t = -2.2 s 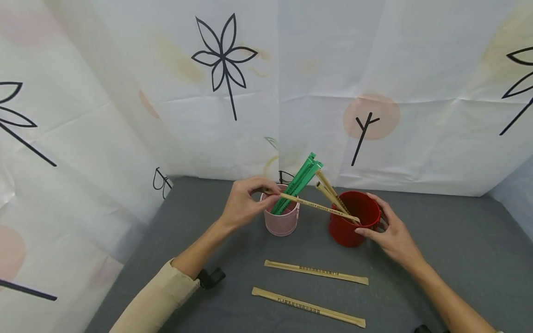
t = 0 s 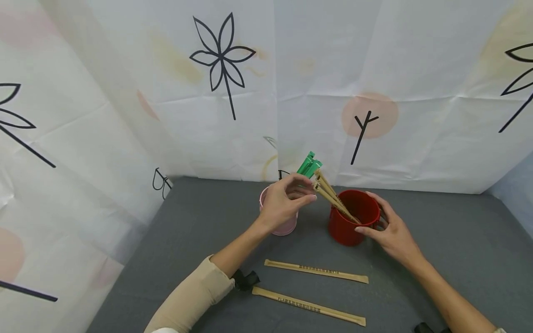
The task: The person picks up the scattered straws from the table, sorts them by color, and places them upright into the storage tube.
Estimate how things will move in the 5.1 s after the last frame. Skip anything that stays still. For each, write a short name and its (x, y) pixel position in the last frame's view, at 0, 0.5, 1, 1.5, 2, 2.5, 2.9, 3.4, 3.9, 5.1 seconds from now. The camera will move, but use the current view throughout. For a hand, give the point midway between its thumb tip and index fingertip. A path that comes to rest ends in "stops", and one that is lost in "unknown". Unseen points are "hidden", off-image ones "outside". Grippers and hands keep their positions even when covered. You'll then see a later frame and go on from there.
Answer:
tan paper-wrapped straw: (316, 271) (316, 271) (316, 271) (316, 271) (316, 271) (316, 271) (317, 272) (315, 262) (312, 258) (316, 240)
left hand: (313, 192) (306, 208) (299, 229) (288, 251) (282, 261) (281, 265) (280, 267) (281, 266) (280, 255) (275, 231)

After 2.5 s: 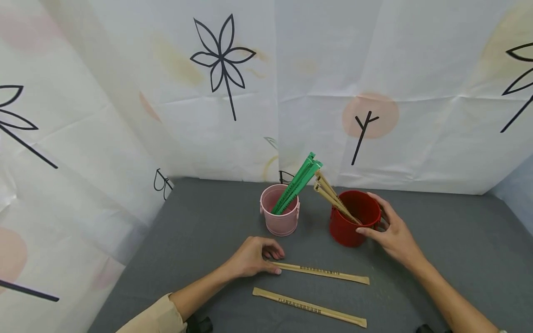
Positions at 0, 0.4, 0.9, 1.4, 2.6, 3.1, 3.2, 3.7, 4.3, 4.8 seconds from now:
tan paper-wrapped straw: (317, 271) (318, 272) (316, 263) (313, 258) (317, 240) (318, 213) (317, 209) (315, 204) (326, 205) (334, 204)
left hand: (282, 266) (280, 267) (281, 266) (280, 256) (275, 231) (276, 208) (276, 205) (283, 196) (297, 190) (318, 191)

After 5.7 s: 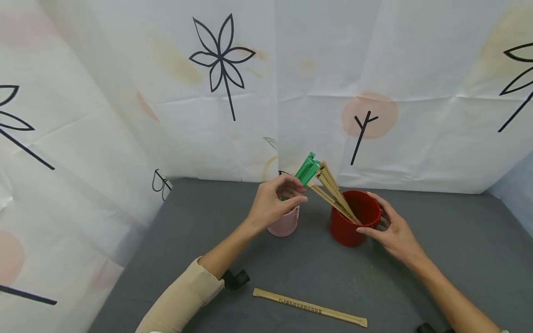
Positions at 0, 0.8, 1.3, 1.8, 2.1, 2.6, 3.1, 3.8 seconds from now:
tan paper-wrapped straw: (310, 307) (310, 307) (310, 307) (310, 307) (310, 307) (311, 308) (311, 293) (313, 285)
left hand: (304, 194) (291, 226) (284, 252) (279, 274) (275, 289) (271, 296) (271, 293) (273, 286)

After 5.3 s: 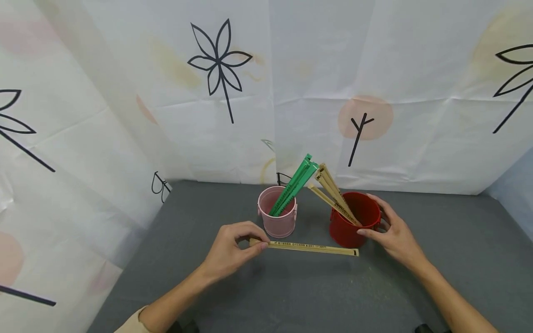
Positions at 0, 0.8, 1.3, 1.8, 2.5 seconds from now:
tan paper-wrapped straw: (304, 247) (307, 212) (309, 209) (318, 207) (329, 204)
left hand: (266, 246) (269, 216) (275, 209) (283, 196) (305, 188)

